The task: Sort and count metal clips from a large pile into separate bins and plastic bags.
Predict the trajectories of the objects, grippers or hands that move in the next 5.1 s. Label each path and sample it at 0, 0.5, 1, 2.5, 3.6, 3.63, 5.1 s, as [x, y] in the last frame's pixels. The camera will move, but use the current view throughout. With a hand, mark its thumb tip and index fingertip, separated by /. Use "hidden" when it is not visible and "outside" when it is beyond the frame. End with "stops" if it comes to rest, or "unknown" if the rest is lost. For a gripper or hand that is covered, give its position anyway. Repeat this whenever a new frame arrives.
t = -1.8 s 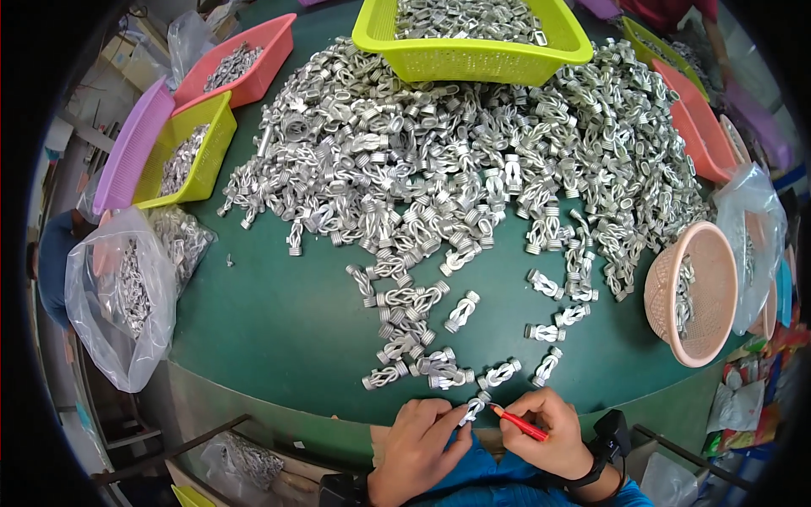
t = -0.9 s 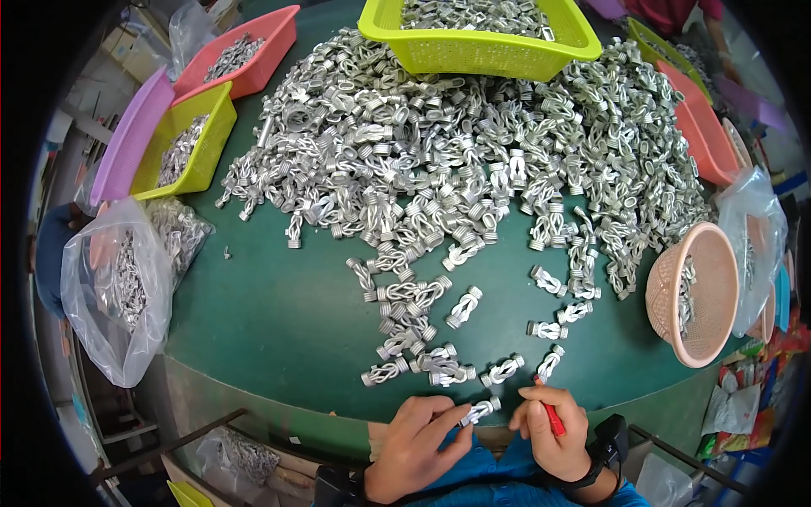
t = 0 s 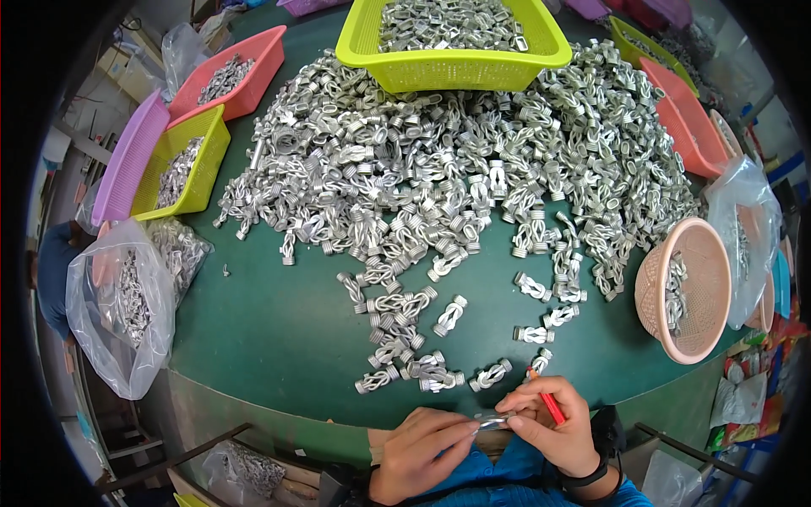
red pencil: [549, 399] [550, 402] [528, 407] [540, 404] [575, 396] [579, 395] [557, 386]
silver metal clip: [490, 375] [490, 375] [490, 375] [490, 375] [516, 416] stops
left hand: [469, 437]/[469, 421] [471, 436]/[466, 415] [492, 441]/[488, 419] [496, 422]/[493, 403] [503, 428]/[505, 394] [503, 429]/[505, 396] [514, 432]/[515, 410]
right hand: [514, 422]/[521, 388] [517, 427]/[524, 396] [507, 427]/[500, 400] [514, 420]/[514, 394] [540, 418]/[544, 392] [542, 418]/[548, 390] [532, 408]/[534, 379]

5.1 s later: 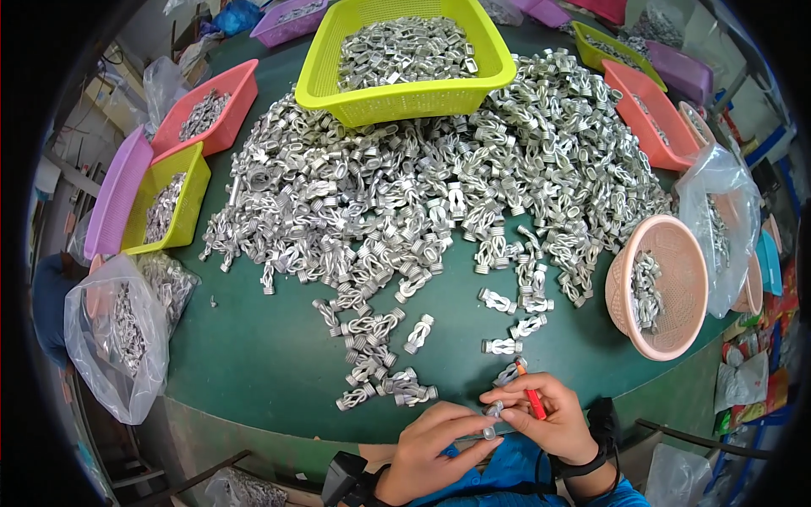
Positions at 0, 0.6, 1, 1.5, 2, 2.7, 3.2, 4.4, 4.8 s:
red pencil: [531, 393] [556, 400] [551, 415] [548, 367] [566, 390] [525, 408] [523, 407] [539, 396] [522, 397]
silver metal clip: [492, 420] [498, 414] [482, 432] [451, 436] [461, 435] [454, 427] [452, 427] [447, 432] [458, 444]
silver metal clip: [509, 373] [509, 373] [509, 373] [507, 375] [508, 412] [481, 409] [480, 408] [488, 409] [494, 416]
left hand: [493, 440]/[489, 418] [483, 425]/[482, 400] [497, 443]/[504, 418] [485, 427]/[481, 403] [493, 428]/[493, 402] [477, 415]/[469, 407] [477, 418]/[466, 409] [485, 422]/[473, 400] [497, 429]/[489, 410]
right hand: [508, 415]/[507, 388] [515, 428]/[529, 400] [512, 445]/[518, 419] [523, 383]/[526, 364] [528, 419]/[538, 393] [507, 406]/[522, 400] [502, 405]/[515, 397] [514, 412]/[524, 378] [505, 411]/[504, 378]

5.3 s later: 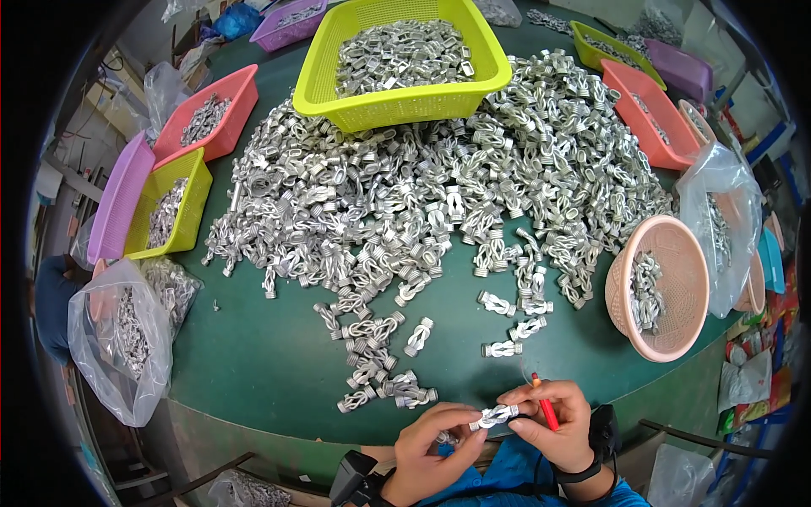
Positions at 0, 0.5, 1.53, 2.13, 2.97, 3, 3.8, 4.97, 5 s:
red pencil: [545, 403] [697, 384] [545, 390] [549, 385] [550, 374] [548, 374] [512, 367] [578, 379] [579, 378]
silver metal clip: [447, 439] [447, 432] [442, 417] [438, 425] hidden hidden hidden hidden hidden
silver metal clip: [502, 349] [502, 349] [497, 406] [493, 407] [492, 399] [492, 400] hidden hidden hidden
left hand: [478, 434]/[471, 412] [481, 424]/[479, 402] [476, 410]/[472, 395] [473, 419]/[469, 406] [475, 411]/[468, 389] [474, 410]/[467, 388] [460, 404]/[450, 384] [172, 202]/[177, 208] [171, 197]/[176, 204]
right hand: [515, 425]/[532, 394] [668, 370]/[706, 365] [506, 423]/[510, 388] [507, 422]/[521, 390] [514, 410]/[525, 375] [513, 410]/[523, 374] [488, 399]/[492, 375] [574, 385]/[571, 367] [574, 388]/[572, 370]

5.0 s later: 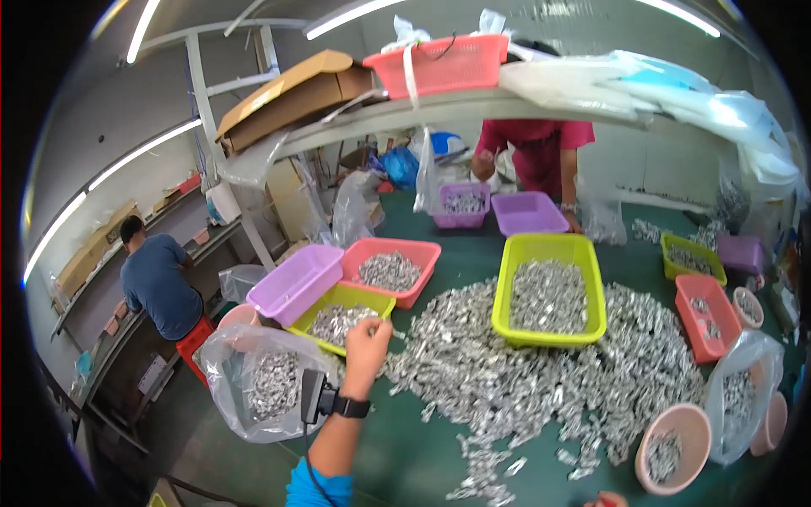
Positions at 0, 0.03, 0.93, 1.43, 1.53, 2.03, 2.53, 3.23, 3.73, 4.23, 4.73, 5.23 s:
red pencil: [604, 502] [605, 502] [624, 503] [633, 503] [635, 503] outside outside [585, 495] [596, 497] [597, 480] [594, 481] [592, 485]
silver metal clip: hidden hidden hidden hidden hidden hidden hidden [529, 486] [560, 495] [555, 482] stops
left hand: [394, 337]/[392, 340] [391, 332]/[389, 336] [382, 459]/[386, 462] [383, 442]/[394, 448] [403, 438]/[412, 443] [468, 481]/[472, 473] [432, 469]/[433, 470] [520, 490]/[524, 477] [556, 499]/[563, 485] [544, 488]/[549, 487] [542, 484]/[550, 476] [547, 487]/[556, 476]
right hand: [601, 505]/[601, 495] outside/[601, 498] outside/[624, 502] outside/[621, 500] [628, 501]/[626, 492] [590, 506]/[590, 503] outside/[591, 506] [564, 497]/[576, 485] outside/[579, 492] [564, 488]/[577, 478] [557, 498]/[574, 479] [555, 496]/[573, 476]

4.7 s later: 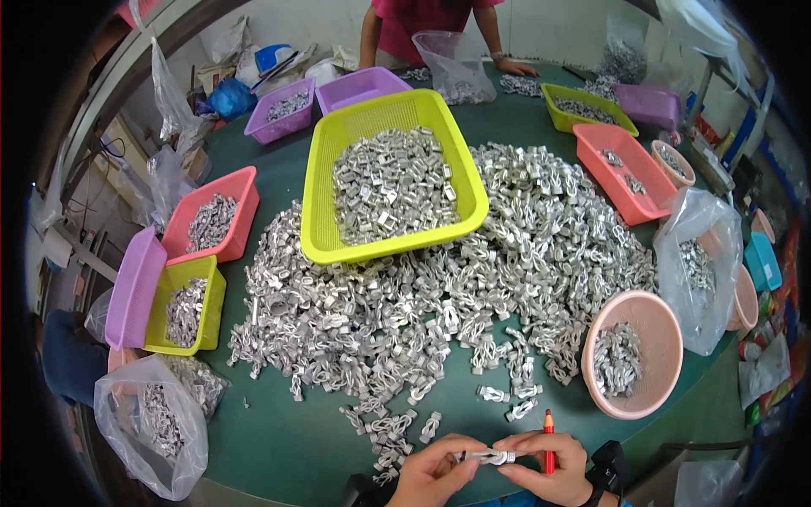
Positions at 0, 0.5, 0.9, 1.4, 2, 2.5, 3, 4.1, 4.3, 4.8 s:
red pencil: [549, 442] [547, 444] [550, 447] [538, 452] [542, 455] [533, 430] [514, 415] [524, 406] [526, 404] [542, 412]
silver metal clip: [489, 456] [498, 454] [499, 456] [489, 469] hidden hidden hidden hidden hidden [482, 434]
left hand: [476, 461]/[484, 446] [486, 454]/[492, 435] [490, 453]/[495, 436] [479, 473]/[481, 458] [403, 452]/[416, 448] [440, 447]/[418, 446] [428, 439]/[412, 434] [460, 453]/[461, 435] [460, 457]/[459, 439] [470, 447]/[461, 428]
right hand: [505, 471]/[518, 450] [502, 465]/[516, 443] [502, 466]/[516, 449] [507, 480]/[507, 457] [505, 486]/[517, 459] [513, 443]/[510, 437] [505, 440]/[497, 435] [494, 447]/[495, 421] [501, 447]/[503, 422] [505, 445]/[515, 417]

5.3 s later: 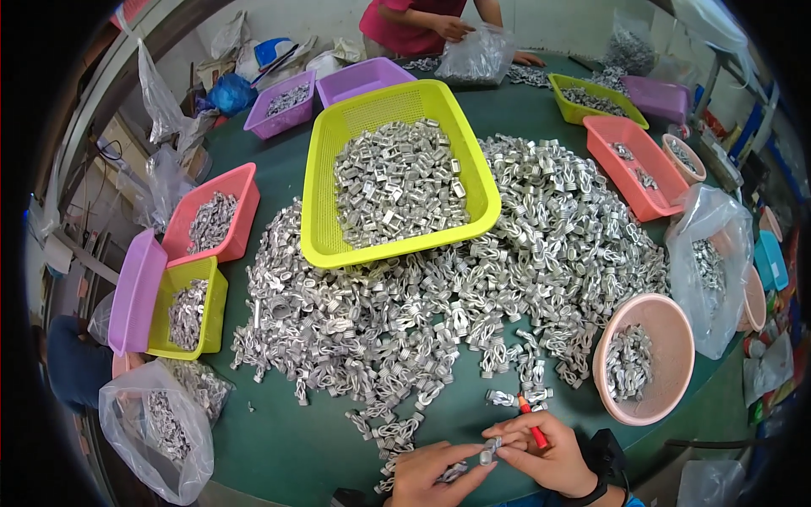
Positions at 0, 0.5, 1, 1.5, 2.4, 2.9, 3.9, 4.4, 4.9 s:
red pencil: [532, 423] [552, 431] [554, 427] [558, 425] [524, 391] [546, 413] [539, 421] [553, 422] [552, 420]
silver metal clip: [490, 449] [494, 447] [493, 452] [497, 456] [409, 438] [419, 442] hidden hidden hidden
silver metal clip: [502, 398] [502, 398] [502, 398] [502, 398] [502, 407] [498, 430] [495, 447] stops
left hand: [490, 458]/[481, 442] [481, 458]/[475, 444] [477, 454]/[470, 440] [476, 465]/[471, 444] [391, 437]/[409, 415] [428, 468]/[436, 426] [468, 447]/[481, 434] [482, 463]/[480, 446] [481, 461]/[477, 440]
right hand: [502, 454]/[510, 428] [507, 462]/[522, 437] [513, 466]/[530, 437] [518, 465]/[538, 436] [513, 417]/[514, 404] [515, 435]/[523, 427] [518, 451]/[519, 430] [516, 458]/[531, 431] [516, 456]/[529, 428]

